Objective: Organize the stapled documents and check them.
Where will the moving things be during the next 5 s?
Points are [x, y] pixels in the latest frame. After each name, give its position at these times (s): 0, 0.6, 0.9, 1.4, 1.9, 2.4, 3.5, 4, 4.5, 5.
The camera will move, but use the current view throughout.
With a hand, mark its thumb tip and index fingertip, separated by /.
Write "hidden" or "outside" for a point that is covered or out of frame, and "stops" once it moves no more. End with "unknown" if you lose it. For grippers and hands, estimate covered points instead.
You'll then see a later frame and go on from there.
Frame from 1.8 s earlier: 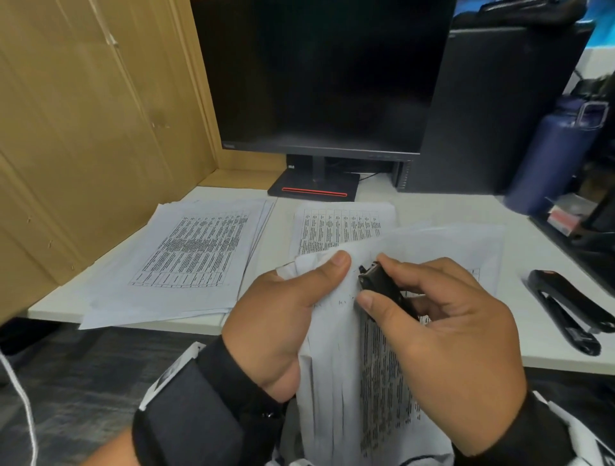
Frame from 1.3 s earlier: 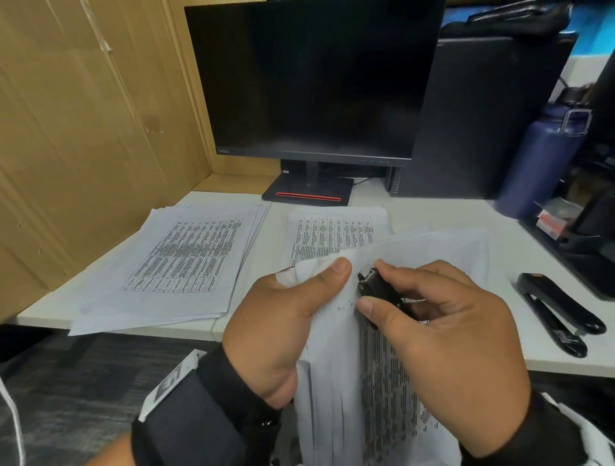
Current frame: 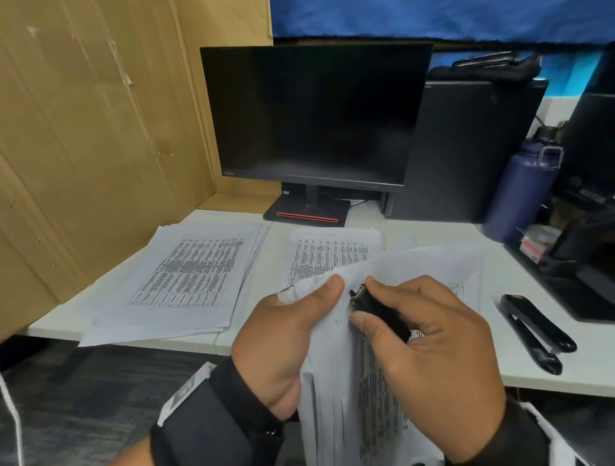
stack of printed documents: [377, 370] [375, 373] [377, 368] [381, 372] [379, 372] [376, 366] [375, 380] [374, 402] [369, 402] [384, 388]
small black staple remover: [379, 312] [383, 319] [382, 319] [384, 318] [384, 319] [369, 313] [367, 321] [369, 332] [365, 334] [358, 321]
left hand: [337, 285]/[352, 280] [338, 292]/[350, 284] [337, 292]/[351, 282] [332, 283]/[346, 287] [337, 289]/[345, 283] [339, 288]/[353, 287] [336, 295]/[347, 293] [342, 304]/[364, 312] [341, 303]/[357, 305] [334, 297]/[350, 295]
right hand: [357, 320]/[361, 286] [359, 320]/[359, 287] [362, 315]/[364, 286] [357, 317]/[362, 291] [361, 317]/[362, 295] [356, 321]/[366, 300] [351, 320]/[363, 296] [359, 325]/[358, 304] [360, 324]/[359, 304] [358, 313]/[358, 287]

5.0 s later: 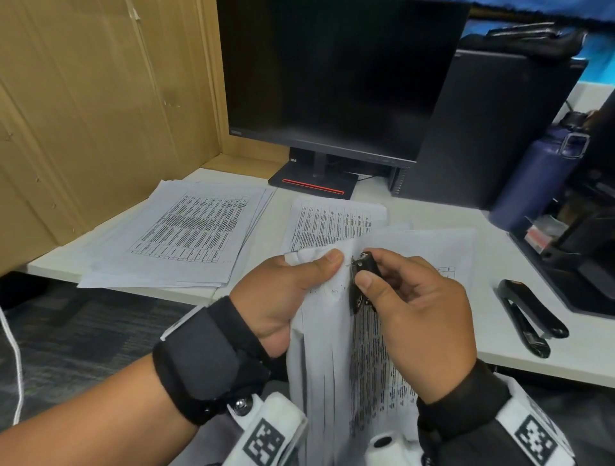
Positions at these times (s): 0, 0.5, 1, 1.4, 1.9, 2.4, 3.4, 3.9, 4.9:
stack of printed documents: [377, 351] [376, 353] [358, 322] [359, 325] [336, 332] [329, 322] [340, 329] [322, 315] [315, 254]
small black staple remover: [363, 279] [361, 283] [460, 304] stops
left hand: [337, 260]/[352, 261] [334, 260]/[343, 263] [289, 232]/[306, 235] [300, 233]/[314, 239] [322, 242]/[327, 246] [314, 236]/[326, 241] [315, 235]/[316, 238] [311, 221]/[323, 224] [234, 157]/[248, 155]
right hand: [359, 277]/[364, 251] [355, 280]/[360, 259] [452, 291]/[465, 292] [458, 254]/[457, 247] [334, 253]/[336, 259] [334, 236]/[330, 248] [327, 231]/[334, 238] [327, 231]/[328, 239] [331, 388]/[315, 393]

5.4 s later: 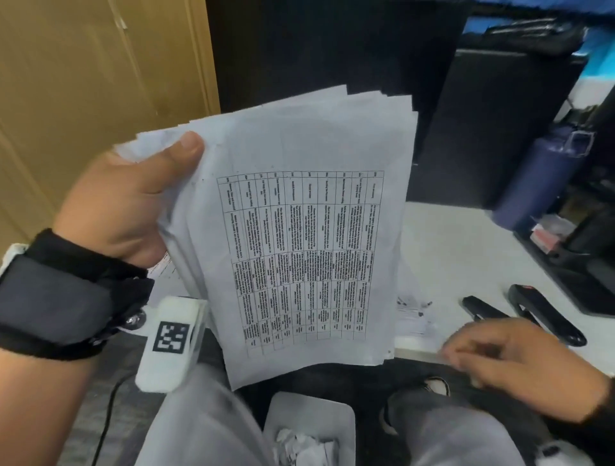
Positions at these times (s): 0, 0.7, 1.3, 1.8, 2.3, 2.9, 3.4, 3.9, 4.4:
stack of printed documents: [303, 250] [377, 163] [372, 184] [364, 194] [358, 193] [358, 152] [362, 142] [356, 193] [361, 191]
left hand: [196, 139]/[215, 135] [313, 148]/[278, 107] [297, 193]/[305, 174] [303, 233]/[310, 209] [298, 249]/[310, 225] [295, 129]/[301, 135] [293, 149]/[308, 138] [293, 215]/[309, 200] [294, 214]/[303, 195]
right hand: [451, 368]/[444, 367] [434, 166]/[449, 143] [443, 183]/[438, 177] [439, 185]/[423, 181] [442, 175]/[432, 167] [427, 134]/[405, 92] [425, 158]/[420, 153] [411, 231]/[401, 212] [436, 164]/[425, 157]

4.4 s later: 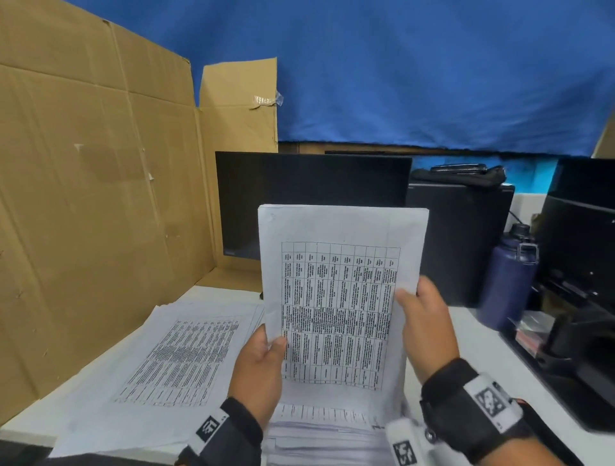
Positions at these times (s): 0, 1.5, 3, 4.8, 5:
stack of printed documents: [338, 312] [328, 317] [348, 444] [518, 417] [388, 368]
black stapler with orange label: [548, 434] hidden [507, 372] [539, 409] [524, 413]
left hand: [280, 334]/[289, 315] [282, 252]/[296, 252] [291, 356]/[303, 387] [285, 308]/[287, 314] [291, 296]/[285, 298]
right hand: [399, 289]/[388, 284] [408, 250]/[394, 250] [483, 373]/[499, 362] [515, 396]/[544, 407] [511, 397]/[537, 430]

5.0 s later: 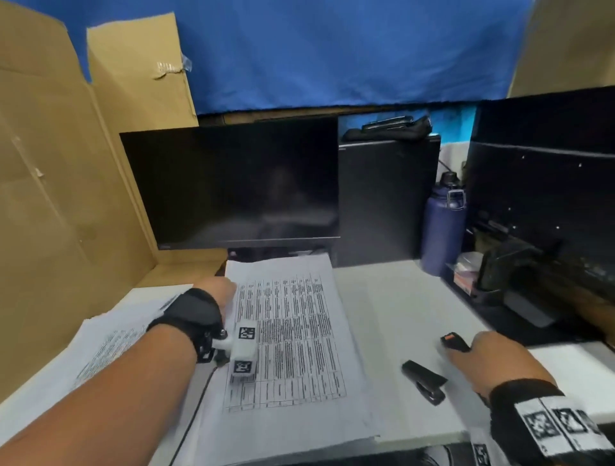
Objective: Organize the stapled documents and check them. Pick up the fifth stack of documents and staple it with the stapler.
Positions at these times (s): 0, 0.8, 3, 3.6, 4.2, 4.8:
stack of printed documents: [288, 346] [204, 386] stops
small black staple remover: [425, 381] [425, 381] [349, 444] [318, 380] [299, 406] [307, 401]
black stapler with orange label: [459, 347] hidden hidden [445, 400] stops
stack of printed documents: [101, 351] [98, 380] outside hidden outside outside
left hand: [235, 281]/[231, 284] [98, 385]/[74, 380] [293, 443]/[300, 407] [252, 380]/[278, 364] [273, 407]/[285, 378] [268, 387]/[284, 388]
right hand: [447, 335]/[472, 359] [370, 362]/[388, 340] [255, 411]/[247, 397] [306, 379]/[303, 357] [280, 408]/[291, 386] [288, 401]/[301, 391]

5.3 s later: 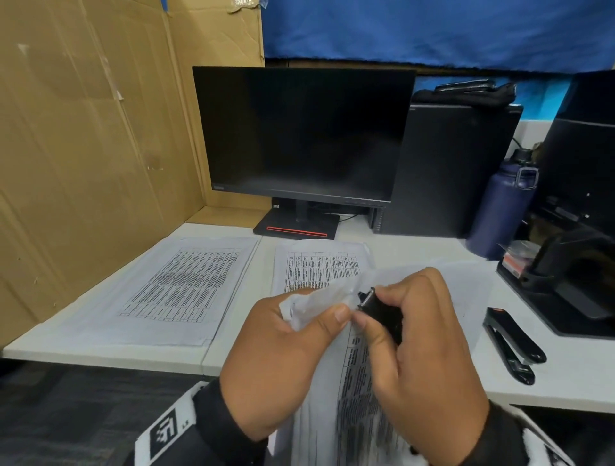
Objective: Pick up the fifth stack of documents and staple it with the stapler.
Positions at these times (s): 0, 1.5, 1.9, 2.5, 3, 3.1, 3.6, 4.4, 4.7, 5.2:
small black staple remover: [381, 311] [365, 318] [367, 320] [367, 319] [355, 324] [352, 323] [448, 335] [455, 342] stops
stack of printed documents: [357, 394] [362, 403] [367, 405] [363, 402] [362, 408] [362, 407] [361, 376] [345, 390] [336, 390] [332, 389]
left hand: [350, 306]/[355, 299] [336, 310]/[341, 310] [341, 305]/[350, 322] [343, 319]/[351, 318] [329, 316]/[341, 313] [325, 315]/[337, 313] [286, 297]/[295, 298] [325, 311]/[330, 316] [324, 309]/[330, 311] [321, 305]/[326, 308]
right hand: [359, 317]/[378, 307] [341, 321]/[362, 306] [342, 316]/[366, 317] [362, 322]/[361, 324] [342, 328]/[356, 319] [341, 328]/[354, 316] [448, 336]/[455, 332] [335, 318]/[343, 326] [332, 315]/[341, 325] [328, 316]/[333, 325]

